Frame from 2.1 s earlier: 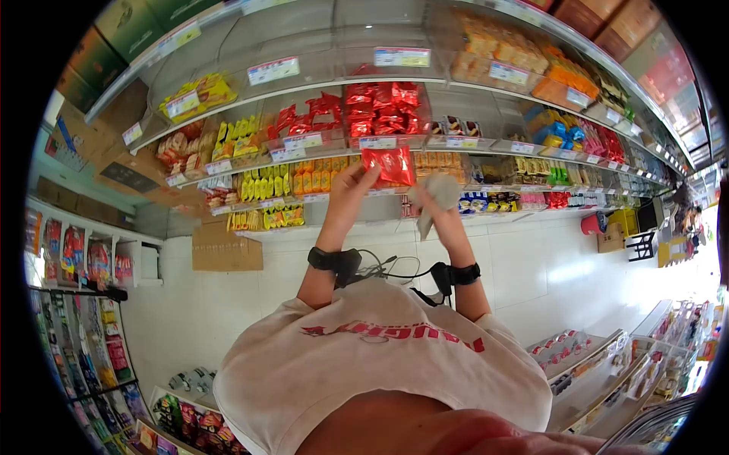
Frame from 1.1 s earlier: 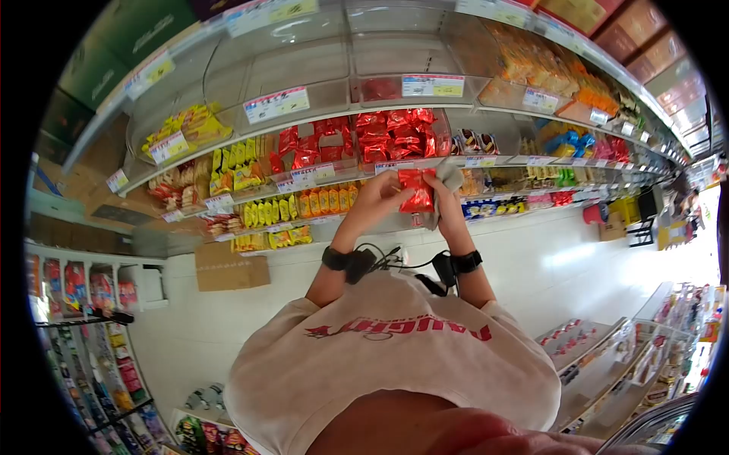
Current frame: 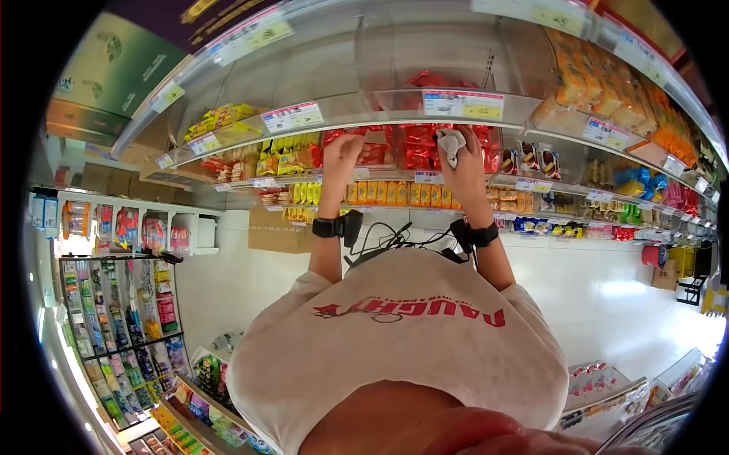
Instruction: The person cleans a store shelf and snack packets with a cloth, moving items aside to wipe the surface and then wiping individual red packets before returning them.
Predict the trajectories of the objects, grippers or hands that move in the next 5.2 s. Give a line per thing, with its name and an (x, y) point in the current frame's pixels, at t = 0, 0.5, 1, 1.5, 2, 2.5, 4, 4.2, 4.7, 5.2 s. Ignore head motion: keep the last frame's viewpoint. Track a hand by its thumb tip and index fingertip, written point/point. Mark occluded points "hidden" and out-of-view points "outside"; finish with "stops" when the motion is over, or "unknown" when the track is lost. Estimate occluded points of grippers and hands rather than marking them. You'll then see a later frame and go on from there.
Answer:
grey cleaning cloth: (450, 144) (346, 136) (342, 144) (375, 157) (406, 197) (500, 247) (389, 223) (386, 214) (424, 236) (513, 295)
red snack packet: hidden hidden hidden (327, 160) (381, 196) (450, 237) (361, 220) (362, 210) (398, 249) (479, 284)
left hand: (363, 141)/(369, 143) (344, 144)/(341, 141) (338, 147)/(335, 128) (324, 161)/(328, 150) (382, 190)/(385, 181) (450, 226)/(451, 220) (360, 219)/(352, 201) (351, 210)/(346, 199) (393, 248)/(402, 241) (470, 271)/(480, 262)
right hand: (442, 150)/(446, 133) (345, 146)/(349, 139) (347, 150)/(345, 136) (367, 156)/(373, 148) (391, 203)/(395, 188) (481, 238)/(484, 222) (372, 224)/(379, 218) (370, 218)/(380, 205) (409, 241)/(411, 223) (497, 290)/(496, 281)

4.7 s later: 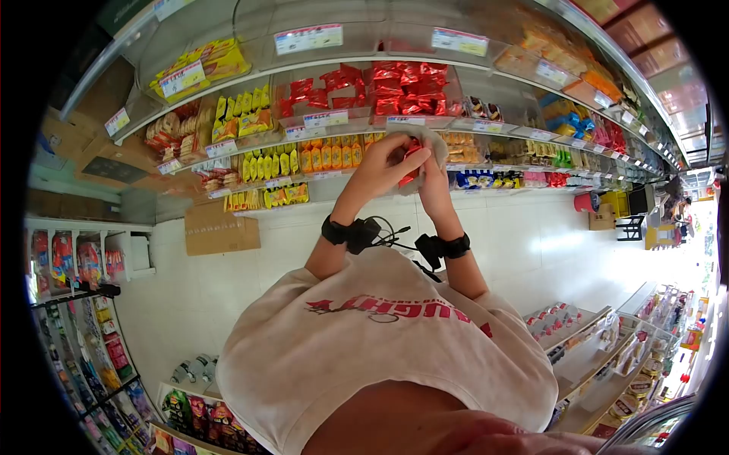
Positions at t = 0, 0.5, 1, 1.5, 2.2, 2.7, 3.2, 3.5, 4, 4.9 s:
grey cleaning cloth: (431, 148) (517, 185) (524, 203) (513, 190) (440, 152) (462, 121) (427, 96) (407, 104) (432, 89) (341, 93)
red snack packet: (411, 160) (489, 180) (504, 202) (494, 175) (415, 157) (420, 125) (403, 83) hidden hidden hidden
left hand: (417, 150)/(416, 150) (482, 165)/(483, 162) (501, 185)/(497, 190) (494, 181)/(488, 167) (417, 152)/(412, 146) (415, 131)/(410, 126) (405, 91)/(405, 79) (405, 93)/(406, 77) (351, 88)/(356, 81) (335, 98)/(334, 98)
right hand: (421, 150)/(412, 142) (507, 179)/(499, 177) (520, 201)/(510, 197) (501, 185)/(497, 185) (430, 146)/(428, 148) (463, 119)/(458, 119) (433, 114)/(428, 86) (415, 119)/(408, 96) (429, 92)/(428, 82) (338, 97)/(347, 93)

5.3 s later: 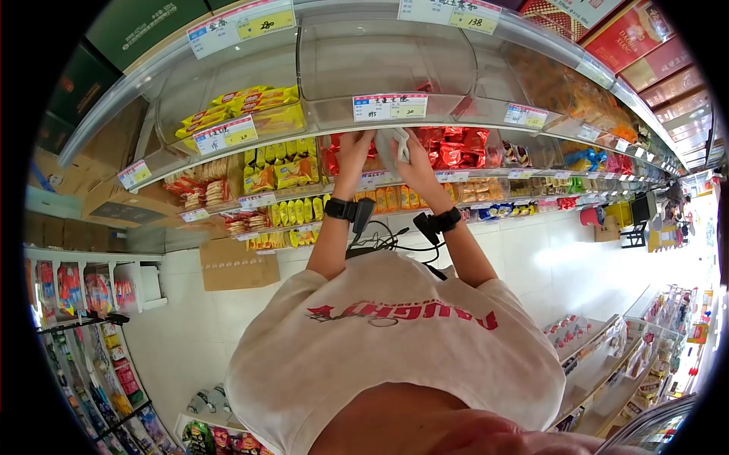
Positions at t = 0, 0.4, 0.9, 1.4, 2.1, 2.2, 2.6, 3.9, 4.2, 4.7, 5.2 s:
grey cleaning cloth: (392, 146) (433, 161) (484, 194) (521, 230) (549, 227) (538, 219) (556, 234) (530, 230) (515, 246) (510, 242) (471, 243)
red snack packet: hidden (390, 153) (456, 184) (515, 225) (539, 236) (544, 245) (540, 237) (515, 238) (508, 226) (491, 226) (453, 219)
left hand: (372, 125)/(375, 122) (385, 142)/(384, 140) (457, 173)/(451, 171) (526, 219)/(512, 222) (550, 239)/(541, 226) (553, 246)/(546, 236) (545, 240)/(540, 231) (522, 225)/(514, 221) (510, 212)/(502, 207) (481, 213)/(481, 217) (448, 220)/(445, 209)
right hand: (391, 144)/(392, 130) (440, 153)/(434, 158) (474, 192)/(477, 179) (534, 229)/(520, 217) (557, 239)/(541, 219) (551, 230)/(531, 215) (553, 231)/(546, 228) (529, 229)/(521, 221) (514, 239)/(508, 230) (508, 234)/(504, 229) (463, 234)/(460, 229)

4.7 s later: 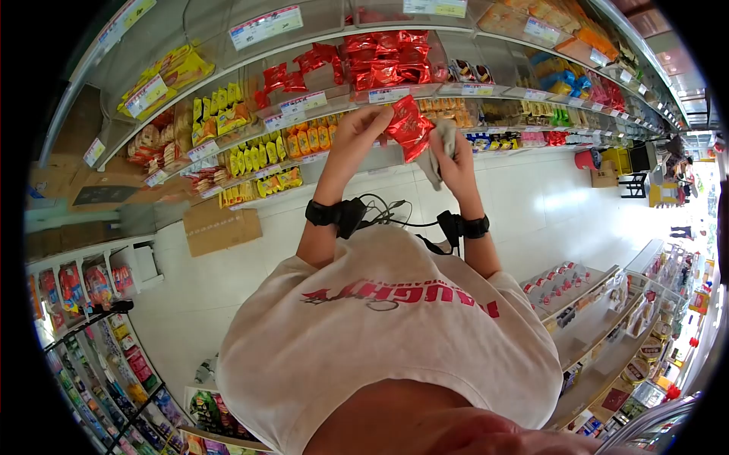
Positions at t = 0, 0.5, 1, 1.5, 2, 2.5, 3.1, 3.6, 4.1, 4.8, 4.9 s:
grey cleaning cloth: (440, 146) (388, 149) (397, 126) (449, 65) (416, 66) (396, 62) (313, 74) (297, 82) (298, 77) (443, 96) (448, 101)
red snack packet: (409, 127) (359, 124) (369, 121) (402, 66) (393, 53) hidden hidden hidden hidden hidden hidden
red snack packet: hidden hidden hidden hidden hidden hidden hidden hidden (278, 73) (419, 93) (423, 100)
left hand: (388, 111)/(395, 118) (347, 124)/(348, 114) (369, 114)/(361, 94) (400, 71)/(388, 60) (389, 55)/(388, 42) (338, 65)/(339, 62) (287, 70)/(285, 65) (282, 77)/(288, 75) (281, 61)/(281, 66) (413, 76)/(410, 75) (427, 85)/(423, 83)
right hand: (433, 134)/(431, 132) (375, 139)/(374, 136) (385, 115)/(385, 120) (447, 64)/(447, 59) (418, 74)/(417, 57) (397, 57)/(398, 55) (313, 63)/(314, 60) (281, 69)/(292, 74) (299, 68)/(302, 66) (431, 88)/(429, 99) (436, 95)/(436, 105)

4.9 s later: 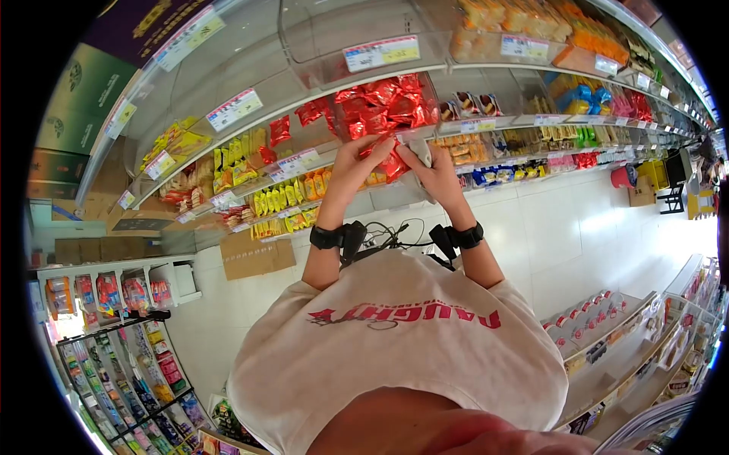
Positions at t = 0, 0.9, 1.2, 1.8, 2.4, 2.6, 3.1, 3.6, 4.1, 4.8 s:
grey cleaning cloth: (418, 155) (428, 148) (404, 165) (428, 160) (450, 157) (438, 163) (427, 174) (381, 179) (381, 159) (412, 103)
red snack packet: (390, 159) (403, 136) (391, 137) (405, 129) (416, 160) (401, 162) (393, 164) (352, 180) (344, 144) (371, 113)
left hand: (388, 144)/(389, 140) (397, 141)/(378, 127) (392, 132)/(399, 136) (401, 143)/(399, 125) (410, 166)/(408, 158) (389, 156)/(391, 152) (374, 159)/(381, 165) (342, 171)/(341, 182) (331, 141)/(335, 149) (365, 100)/(365, 106)
right hand: (402, 152)/(407, 161) (417, 156)/(420, 140) (402, 169)/(404, 129) (419, 153)/(421, 146) (436, 148)/(437, 146) (421, 155)/(425, 150) (416, 166)/(419, 157) (366, 170)/(375, 172) (368, 147)/(374, 149) (408, 99)/(413, 97)

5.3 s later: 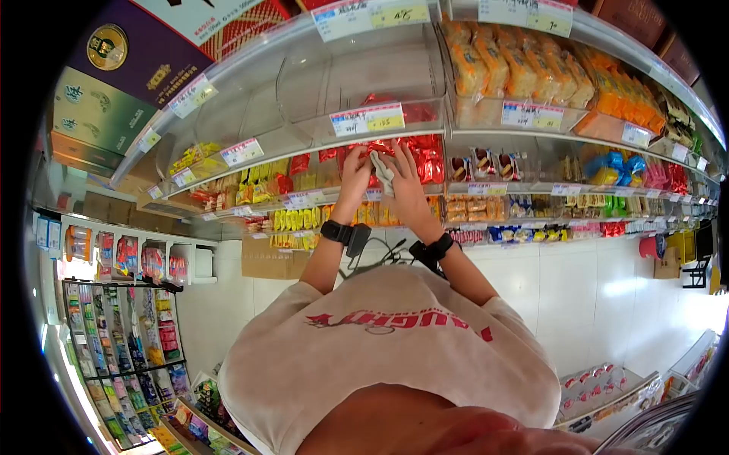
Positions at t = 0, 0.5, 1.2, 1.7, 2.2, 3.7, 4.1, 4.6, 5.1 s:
grey cleaning cloth: (383, 172) (371, 154) (313, 169) (311, 165) (320, 161) (386, 235) (389, 231) (343, 239) (387, 238)
red snack packet: hidden hidden hidden hidden hidden (357, 232) (366, 237) (340, 231) (356, 227)
left hand: (370, 157)/(373, 149) (331, 165)/(341, 157) (297, 145)/(309, 138) (298, 139)/(312, 135) (295, 149)/(306, 147) (358, 224)/(357, 219) (367, 230)/(360, 220) (331, 206)/(352, 202) (352, 233)/(359, 212)
right hand: (389, 189)/(382, 153) (371, 161)/(369, 141) (305, 146)/(312, 140) (300, 147)/(309, 143) (308, 154)/(319, 144) (373, 222)/(375, 218) (384, 233)/(385, 230) (336, 243)/(342, 212) (371, 232)/(379, 218)

